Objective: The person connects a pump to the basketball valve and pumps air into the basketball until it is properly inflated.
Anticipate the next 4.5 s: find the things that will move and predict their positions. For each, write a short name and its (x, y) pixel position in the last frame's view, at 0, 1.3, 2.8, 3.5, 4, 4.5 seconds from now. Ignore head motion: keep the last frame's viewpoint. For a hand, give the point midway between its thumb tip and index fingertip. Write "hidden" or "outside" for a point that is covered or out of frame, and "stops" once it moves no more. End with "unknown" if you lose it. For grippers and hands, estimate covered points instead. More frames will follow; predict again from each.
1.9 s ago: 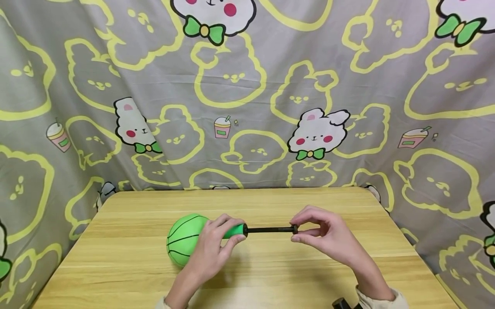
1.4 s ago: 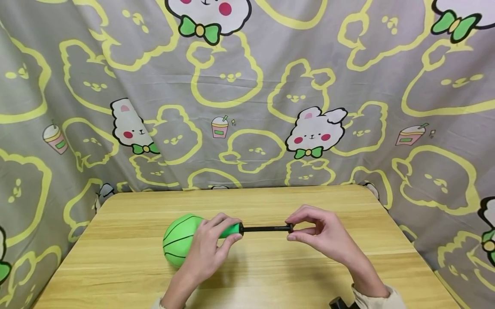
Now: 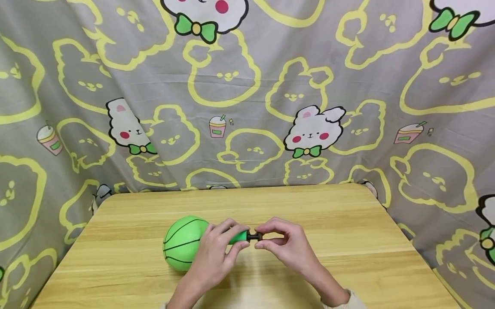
green and black hand pump: (242, 235) (234, 227) (240, 232) (247, 237) (240, 232) (232, 226)
left hand: (250, 239) (240, 229) (249, 235) (255, 240) (247, 235) (238, 228)
right hand: (256, 241) (289, 230) (260, 235) (262, 244) (271, 239) (287, 232)

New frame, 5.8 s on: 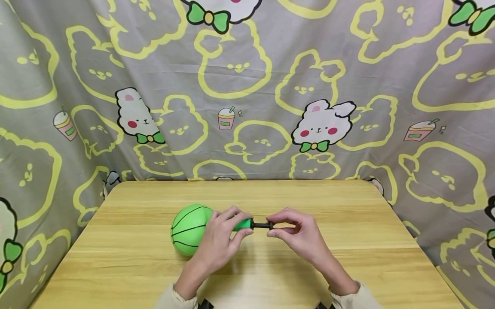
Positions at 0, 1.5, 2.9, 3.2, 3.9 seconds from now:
left hand: (255, 227) (245, 220) (257, 226) stops
right hand: (268, 229) (291, 223) (271, 227) (266, 231) (276, 229)

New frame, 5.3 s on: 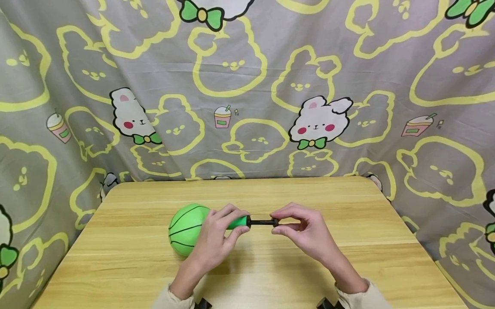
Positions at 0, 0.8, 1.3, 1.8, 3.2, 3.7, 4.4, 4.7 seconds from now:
left hand: (250, 224) (258, 229) (249, 223) (241, 217) (257, 228) (255, 228) (242, 218) (242, 218)
right hand: (274, 226) (265, 230) (276, 226) (291, 221) (263, 229) (268, 230) (287, 220) (291, 220)

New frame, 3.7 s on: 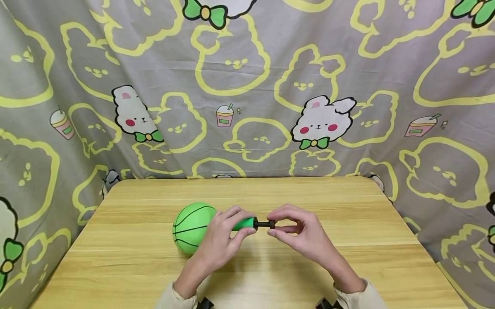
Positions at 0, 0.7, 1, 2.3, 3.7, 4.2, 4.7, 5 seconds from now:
green and black hand pump: (250, 223) (238, 215) (238, 215) (251, 225) (239, 216) (242, 218) (248, 223) (251, 225)
left hand: (257, 227) (244, 217) (244, 217) (259, 228) (244, 220) (249, 221) (256, 227) (260, 229)
right hand: (270, 229) (289, 219) (293, 219) (266, 229) (293, 223) (285, 222) (272, 225) (266, 228)

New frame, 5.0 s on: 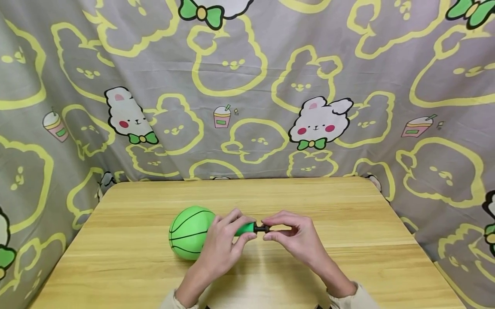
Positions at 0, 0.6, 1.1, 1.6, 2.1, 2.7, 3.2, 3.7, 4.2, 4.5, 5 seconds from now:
green and black hand pump: (249, 227) (247, 226) (241, 220) (235, 217) (234, 217) (242, 222) (248, 227) (248, 225) (247, 225) (242, 221) (236, 218)
left hand: (258, 231) (255, 230) (246, 223) (240, 220) (240, 220) (250, 225) (257, 231) (255, 229) (254, 228) (248, 224) (242, 220)
right hand: (264, 231) (268, 231) (280, 225) (290, 222) (288, 222) (274, 226) (263, 231) (263, 229) (269, 230) (278, 226) (289, 223)

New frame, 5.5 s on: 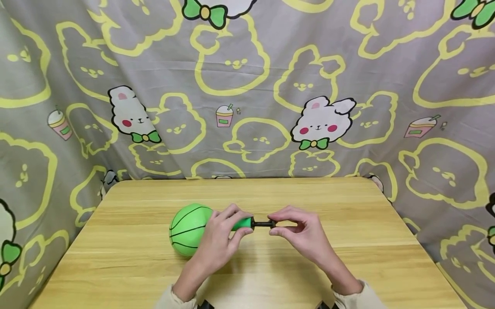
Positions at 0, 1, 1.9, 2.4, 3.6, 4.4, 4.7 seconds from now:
green and black hand pump: (247, 223) (238, 217) (249, 225) (244, 222) (248, 224) (243, 222) (238, 218)
left hand: (254, 226) (244, 220) (256, 228) (251, 225) (256, 228) (250, 224) (244, 220)
right hand: (271, 227) (292, 222) (264, 230) (277, 228) (270, 228) (279, 228) (290, 224)

